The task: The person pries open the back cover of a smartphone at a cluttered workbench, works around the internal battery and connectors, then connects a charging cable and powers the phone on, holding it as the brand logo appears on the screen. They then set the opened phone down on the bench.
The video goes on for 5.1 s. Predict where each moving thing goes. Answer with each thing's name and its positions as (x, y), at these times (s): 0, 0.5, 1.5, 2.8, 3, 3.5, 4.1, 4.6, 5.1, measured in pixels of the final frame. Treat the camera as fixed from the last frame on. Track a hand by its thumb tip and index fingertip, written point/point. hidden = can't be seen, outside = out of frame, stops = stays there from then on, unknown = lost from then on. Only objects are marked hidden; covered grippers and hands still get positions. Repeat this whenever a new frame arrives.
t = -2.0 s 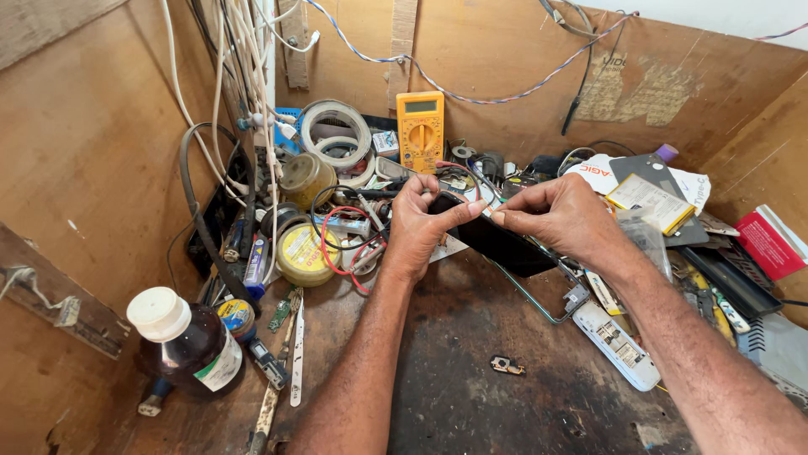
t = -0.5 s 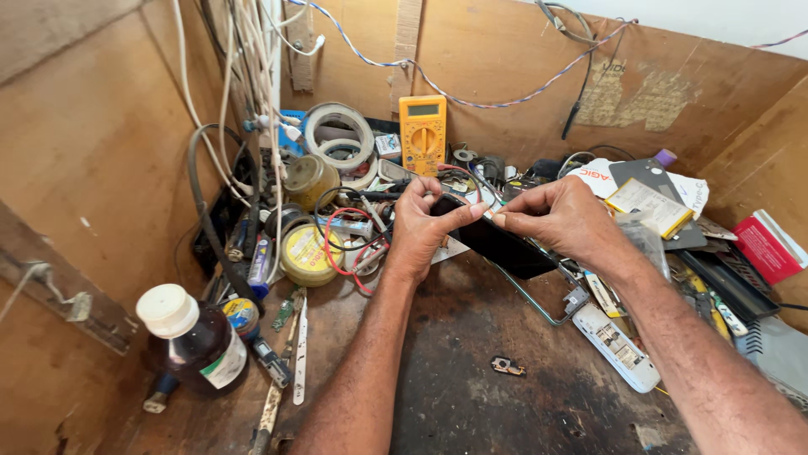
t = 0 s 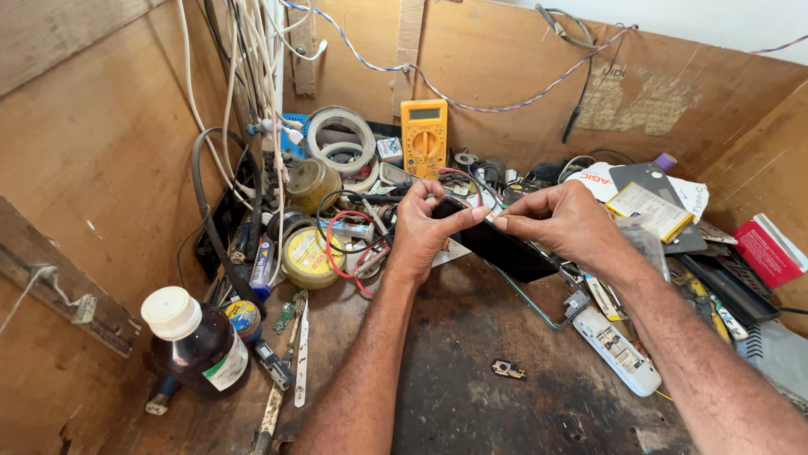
opened smartphone with black screen and exposed battery: (495, 244) (496, 244) (498, 245) (495, 246) (494, 245) (494, 245) (494, 244) (494, 247) (484, 230)
left hand: (477, 212)/(445, 197) (476, 212)/(445, 195) (472, 210)/(441, 194) (471, 214)/(439, 197) (471, 213)/(440, 196) (472, 214)/(441, 196) (472, 213)/(442, 194) (473, 212)/(441, 195) (457, 200)/(423, 186)
right hand: (501, 224)/(503, 223) (503, 223)/(505, 225) (499, 220)/(502, 221) (493, 224)/(497, 225) (495, 224)/(500, 226) (496, 224)/(501, 225) (497, 223)/(501, 227) (494, 224)/(499, 227) (570, 223)/(548, 213)

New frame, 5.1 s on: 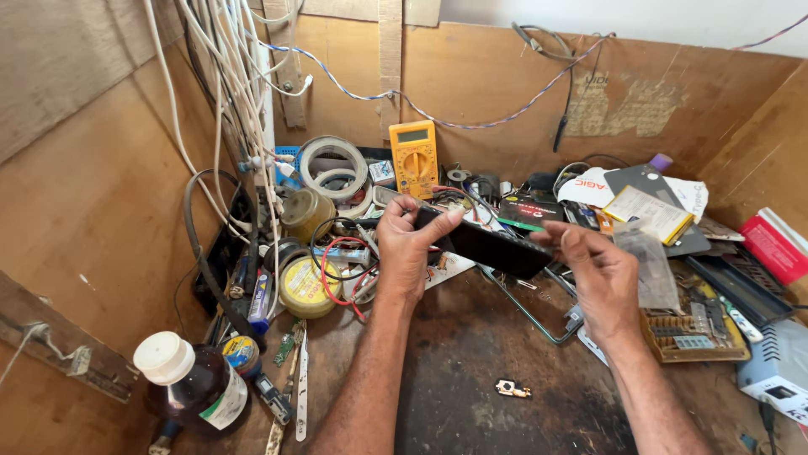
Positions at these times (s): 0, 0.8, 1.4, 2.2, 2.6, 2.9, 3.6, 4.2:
opened smartphone with black screen and exposed battery: (484, 244) (489, 247) (491, 240) (472, 248) (464, 247) (458, 242) (471, 242) (474, 242)
left hand: (453, 216)/(420, 205) (452, 216)/(424, 196) (437, 205)/(452, 195) (480, 250)/(457, 208) (469, 249)/(449, 211) (446, 216)/(440, 205) (451, 216)/(454, 199) (460, 239)/(469, 217)
right hand: (568, 232)/(546, 223) (521, 268)/(528, 250) (546, 282)/(525, 253) (499, 313)/(482, 273) (485, 318)/(478, 275) (481, 301)/(512, 242) (474, 297)/(511, 236) (484, 282)/(509, 240)

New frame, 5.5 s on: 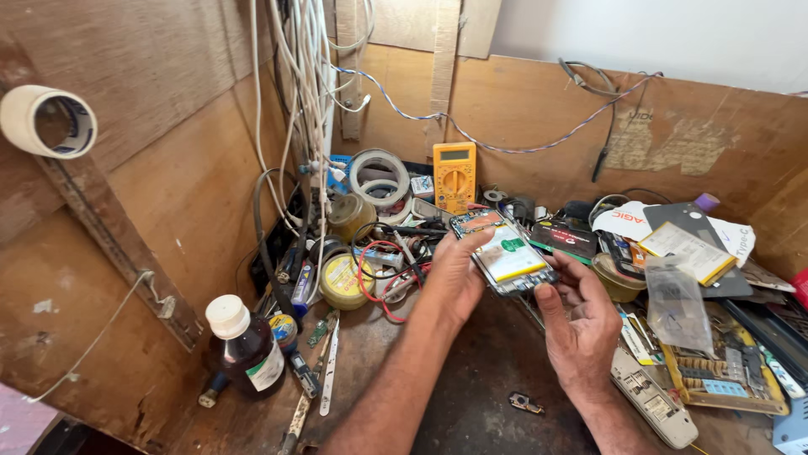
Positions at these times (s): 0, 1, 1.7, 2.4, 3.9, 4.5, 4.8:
opened smartphone with black screen and exposed battery: (502, 252) (499, 234) (483, 223) (480, 229) (469, 231) (459, 241) (459, 244)
left hand: (487, 233)/(488, 219) (484, 264)/(445, 238) outside outside outside outside/(368, 445) outside/(357, 454)
right hand: (542, 288)/(557, 254) (498, 264)/(542, 236) (482, 248)/(516, 228) (472, 254)/(513, 231) (459, 261)/(500, 233) (446, 273)/(491, 240) (444, 272)/(486, 244)

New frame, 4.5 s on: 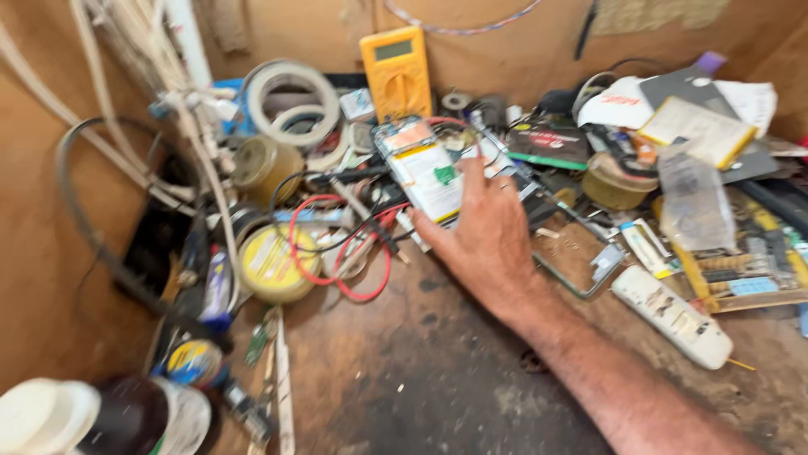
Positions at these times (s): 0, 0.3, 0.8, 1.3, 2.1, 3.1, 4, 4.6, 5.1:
left hand: (373, 415)/(368, 392) (363, 424)/(358, 403) (348, 452)/(345, 430) outside outside outside outside outside outside
right hand: (416, 216)/(463, 165) (414, 216)/(458, 171) (408, 215)/(452, 178) (402, 211)/(451, 179) (402, 204)/(447, 169) (413, 200)/(453, 171) (410, 204)/(456, 172) (425, 195)/(467, 165) (429, 192)/(469, 162)

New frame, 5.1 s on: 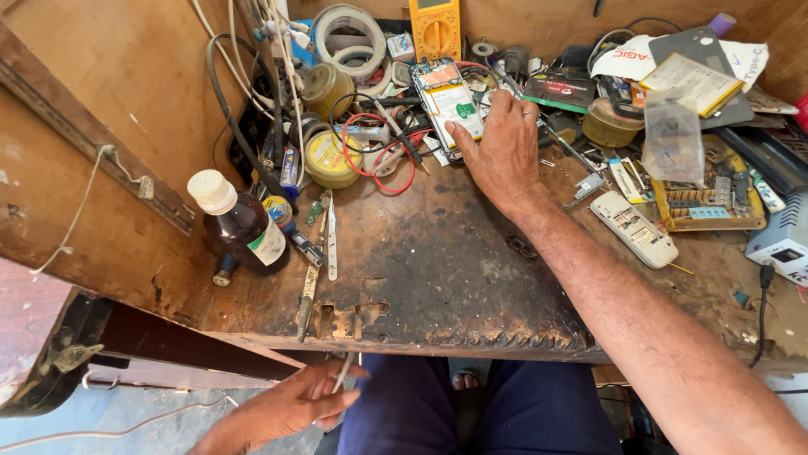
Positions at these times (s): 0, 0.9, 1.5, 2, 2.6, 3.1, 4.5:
opened smartphone with black screen and exposed battery: (449, 107) (449, 110) (449, 111) (452, 112) (452, 112) (450, 120) (445, 67)
white charging cable: (345, 370) (394, 362) (440, 333) (421, 258) (457, 275) (476, 273) (484, 245)
left hand: (350, 400)/(356, 386) (378, 368)/(393, 388) (412, 377)/(450, 367) (434, 204)/(462, 184) (500, 191)/(494, 204) (443, 146)/(419, 134) (473, 106)/(449, 81)
right hand: (452, 131)/(490, 106) (466, 130)/(502, 105) (467, 133)/(502, 107) (503, 82)/(512, 99) (506, 115)/(497, 113) (501, 137)/(495, 141) (500, 128)/(498, 123)

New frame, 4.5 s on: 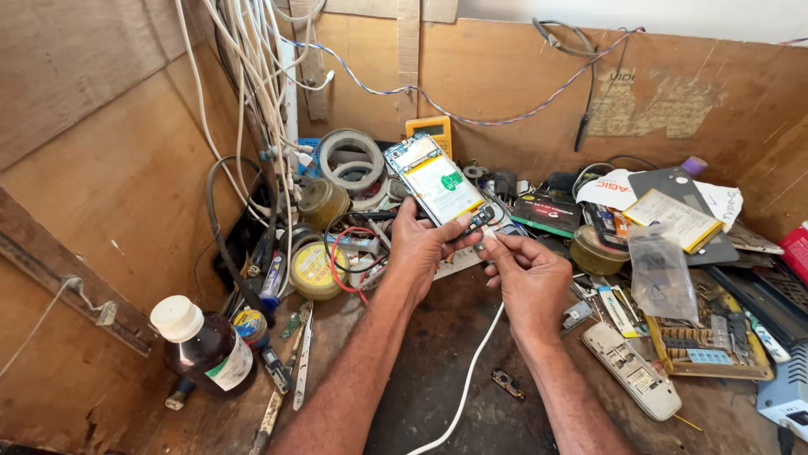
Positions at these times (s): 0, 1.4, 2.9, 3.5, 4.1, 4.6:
opened smartphone with black screen and exposed battery: (438, 183) (438, 192) (460, 195) (464, 189) (482, 196) (486, 198)
white charging cable: (475, 361) (480, 379) (510, 342) (523, 340) (530, 337) (532, 337)
left hand: (464, 218)/(442, 192) (468, 232)/(446, 209) (461, 209)/(455, 180) (495, 220)/(485, 198) (470, 212)/(480, 196) (473, 220)/(480, 202)
right hand: (490, 240)/(489, 235) (481, 248)/(479, 242) (489, 247)/(506, 202) (510, 234)/(502, 218) (526, 225)/(507, 219) (532, 225)/(513, 227)

